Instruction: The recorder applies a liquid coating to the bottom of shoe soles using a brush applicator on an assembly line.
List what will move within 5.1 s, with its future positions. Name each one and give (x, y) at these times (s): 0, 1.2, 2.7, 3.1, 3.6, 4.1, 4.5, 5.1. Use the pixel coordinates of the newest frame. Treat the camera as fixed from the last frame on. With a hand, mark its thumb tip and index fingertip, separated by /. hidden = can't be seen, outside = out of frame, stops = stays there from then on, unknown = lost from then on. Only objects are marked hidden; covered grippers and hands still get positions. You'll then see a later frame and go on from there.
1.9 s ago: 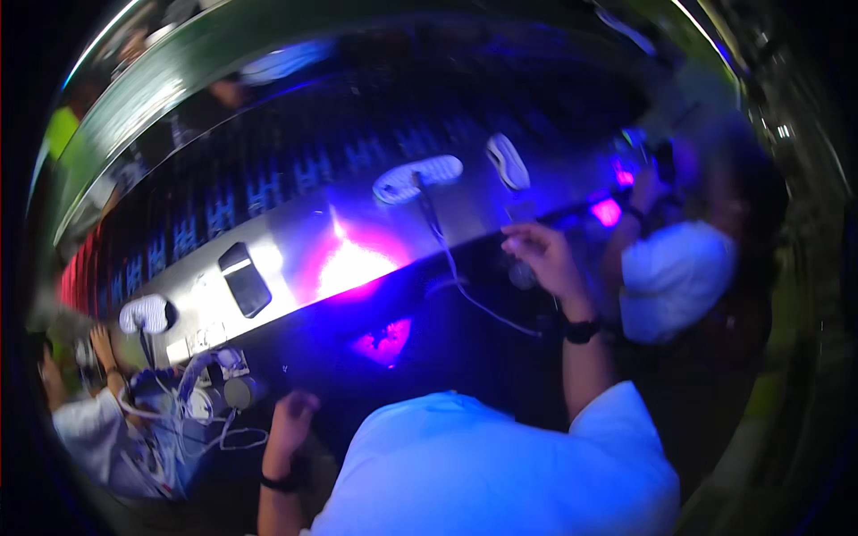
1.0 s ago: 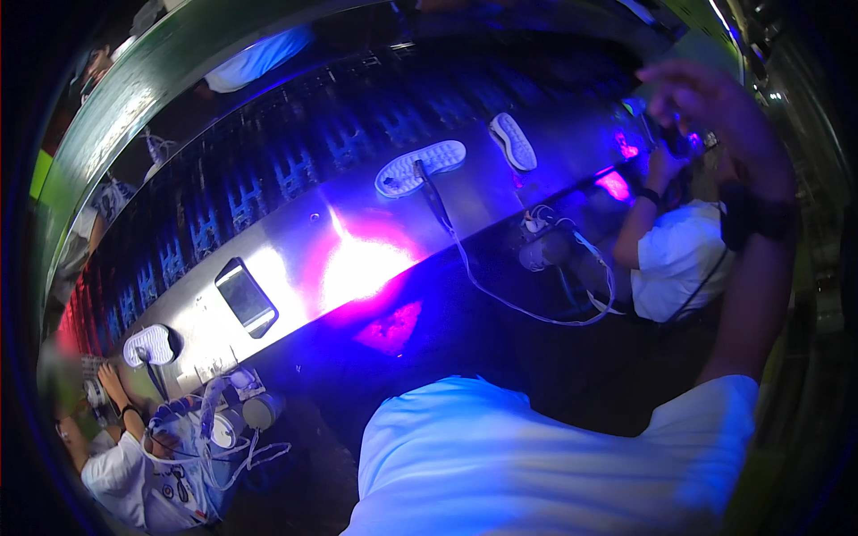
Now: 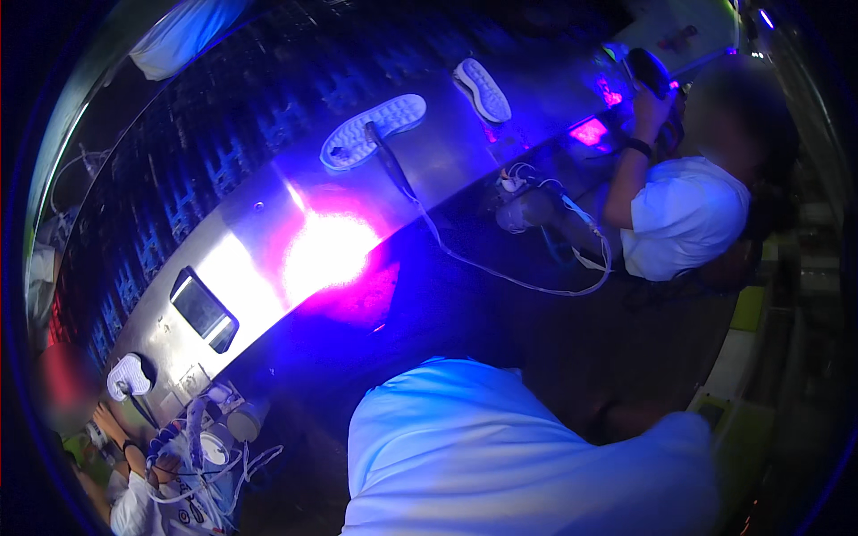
black brush applicator with hose: (390, 161) (390, 161) (409, 155) (425, 178) (466, 134) (430, 179) (422, 186) (410, 166)
white shoe sole with dark spot: (373, 130) (373, 130) (373, 130) (373, 130) (373, 130) (398, 153) stops
left hand: (350, 475)/(347, 468) (309, 469)/(309, 464) (353, 216)/(335, 182) (345, 252)/(338, 234) (364, 172)/(330, 148) (401, 207)/(354, 168) (394, 208)/(358, 177) (398, 208)/(364, 177)
right hand: (582, 379)/(583, 370) (540, 417)/(536, 419) (412, 174)/(409, 155) (454, 203)/(429, 189) (488, 171)/(476, 140) (451, 199)/(442, 177) (443, 201)/(434, 177) (432, 183)/(419, 156)

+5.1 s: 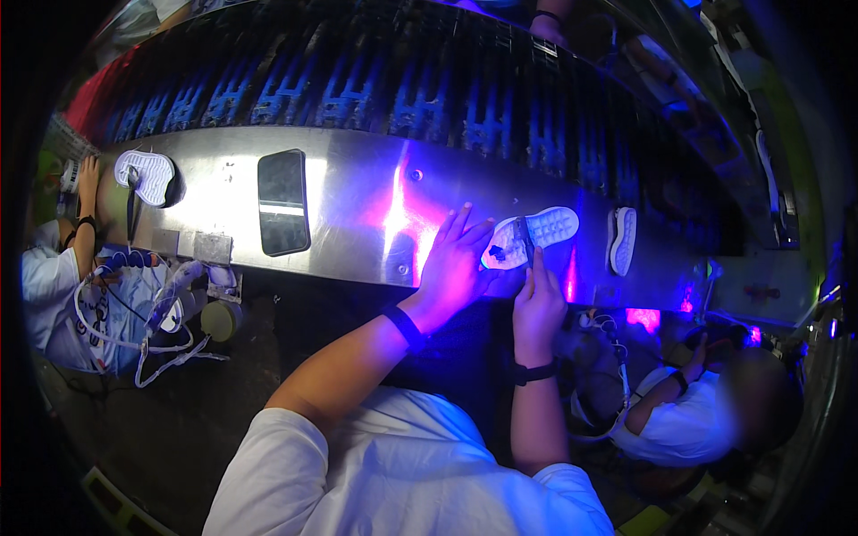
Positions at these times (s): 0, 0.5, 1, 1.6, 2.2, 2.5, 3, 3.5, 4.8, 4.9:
black brush applicator with hose: (528, 249) (523, 265) (562, 262) (524, 273) (545, 311) (527, 314) (536, 327) (522, 330) (539, 325) (536, 323)
white shoe sole with dark spot: (531, 234) (534, 236) (535, 238) (538, 246) (547, 241) (556, 243) stops
left hand: (494, 272)/(491, 228) (499, 273)/(493, 229) (502, 273)/(497, 228) (501, 277)/(493, 236) (506, 278)/(501, 234) (515, 315)/(514, 310) (544, 334)/(548, 310) (531, 336)/(552, 316) (509, 254)/(514, 245) (508, 254)/(513, 243)
right hand: (531, 275)/(540, 248) (525, 291)/(538, 267) (562, 283)/(575, 261) (528, 296)/(543, 274) (554, 342)/(565, 315) (553, 346)/(552, 312) (564, 359)/(564, 324) (554, 365)/(552, 330) (577, 344)/(582, 322) (575, 343)/(579, 321)

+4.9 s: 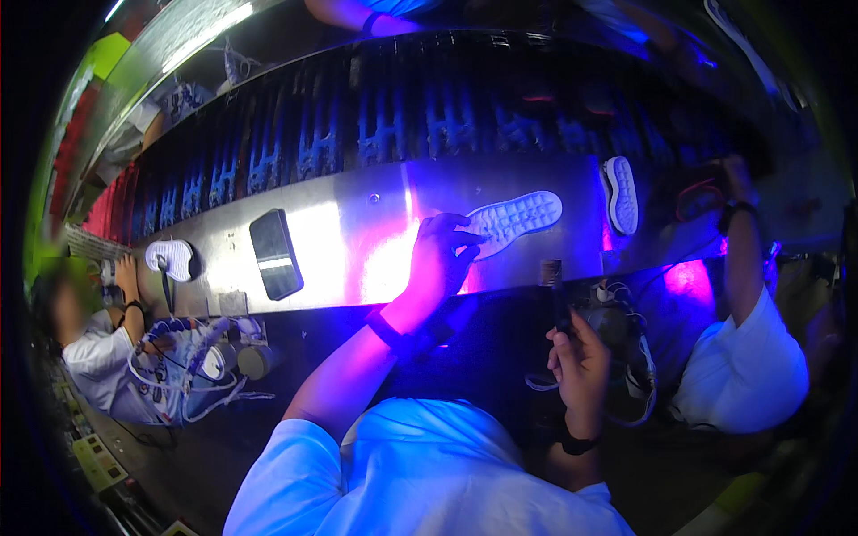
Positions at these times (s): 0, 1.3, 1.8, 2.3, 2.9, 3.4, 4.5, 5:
black brush applicator with hose: (559, 306) (514, 240) (538, 292) (530, 325) (498, 342) (497, 341) (510, 305) (505, 314)
left hand: (472, 248)/(474, 235) (302, 277)/(251, 262) (363, 314)/(366, 304) (467, 331)/(466, 321) (449, 342)/(429, 319) (441, 348)/(427, 328) (433, 330)/(423, 319) (447, 311)/(440, 297)
right hand: (561, 333)/(567, 304) (514, 268)/(519, 245) (534, 323)/(539, 292) (526, 362)/(534, 325) (518, 360)/(513, 337) (515, 354)/(502, 341) (515, 334)/(520, 305) (510, 345)/(513, 308)

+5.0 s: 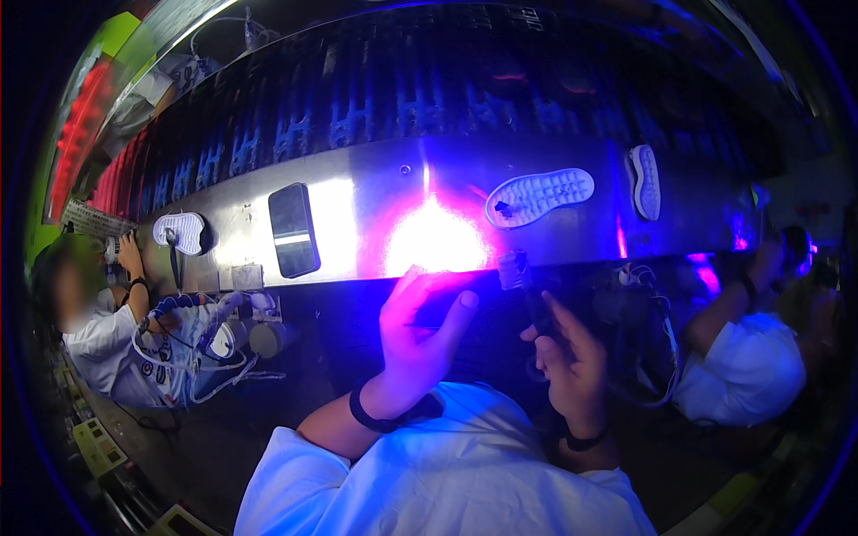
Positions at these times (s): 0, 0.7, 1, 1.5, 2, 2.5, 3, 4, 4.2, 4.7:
black brush applicator with hose: (534, 301) (524, 310) (517, 307) (516, 305) (513, 304) (520, 296) (518, 296) (520, 289) (518, 289) (513, 292)
left hand: (472, 296)/(466, 280) (480, 301)/(494, 288) (474, 294)/(480, 285) (476, 282)/(475, 276) (476, 288)/(471, 273) (483, 288)/(482, 277) (484, 283)/(484, 276) (485, 278)/(490, 265) (484, 276)/(490, 268) (480, 271)/(476, 264)
right hand: (538, 337)/(543, 296) (523, 339)/(532, 304) (518, 336)/(527, 299) (521, 333)/(526, 298) (515, 332)/(520, 297) (521, 328)/(529, 293) (521, 326)/(526, 291) (525, 316)/(530, 284) (520, 320)/(527, 285) (517, 319)/(521, 286)

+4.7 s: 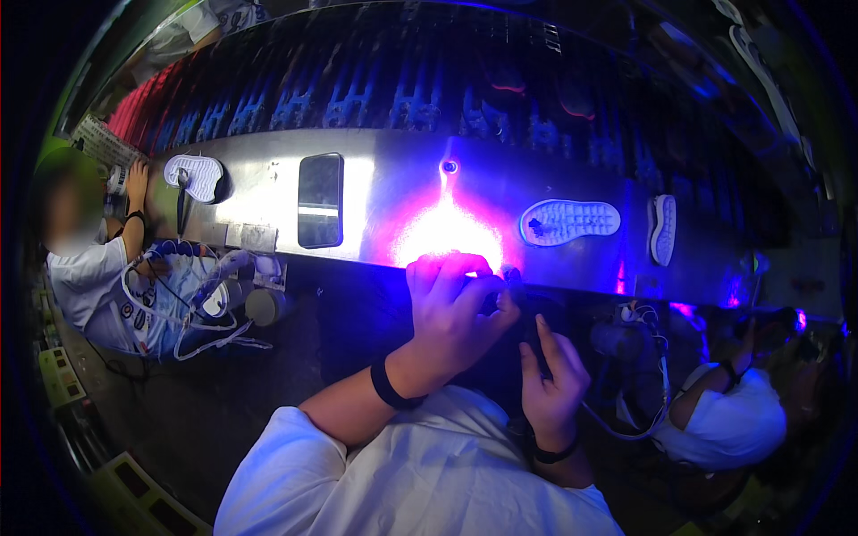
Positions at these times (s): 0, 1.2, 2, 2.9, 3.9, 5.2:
black brush applicator with hose: (528, 319) (531, 316) (536, 310) (537, 311) (531, 306) (518, 302)
left hand: (500, 290)/(498, 282) (503, 300)/(512, 284) (512, 305)/(515, 286) (515, 311)/(524, 292) (499, 298)/(511, 294) (501, 286)/(505, 283)
right hand: (525, 348)/(539, 315) (526, 346)/(540, 314) (530, 341)/(545, 308) (530, 341)/(545, 309) (540, 331)/(547, 302) (534, 335)/(524, 301)

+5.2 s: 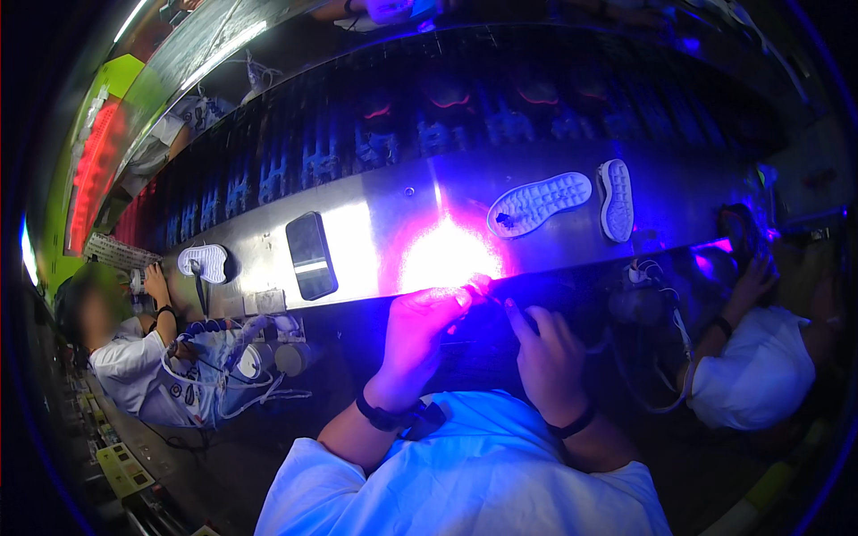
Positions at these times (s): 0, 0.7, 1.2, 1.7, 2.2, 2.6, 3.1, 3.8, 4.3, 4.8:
black brush applicator with hose: (504, 306) (507, 319) (501, 337) (494, 342) (498, 336) (493, 340) (489, 336) (504, 325) (532, 303) (573, 266)
left hand: (466, 299)/(473, 294) (465, 317)/(481, 296) (460, 342)/(481, 326) (466, 338)/(475, 317) (471, 333)/(473, 316) (465, 339)/(468, 325) (441, 329)/(454, 311) (423, 283)/(427, 271) (404, 257)/(400, 256) (265, 164)/(256, 165)
right hand: (532, 334)/(508, 303) (531, 339)/(519, 312) (526, 354)/(511, 328) (525, 358)/(508, 337) (533, 354)/(511, 333) (535, 359)/(504, 336) (534, 362)/(499, 335) (539, 354)/(515, 330) (547, 327)/(542, 298) (581, 298)/(582, 266)

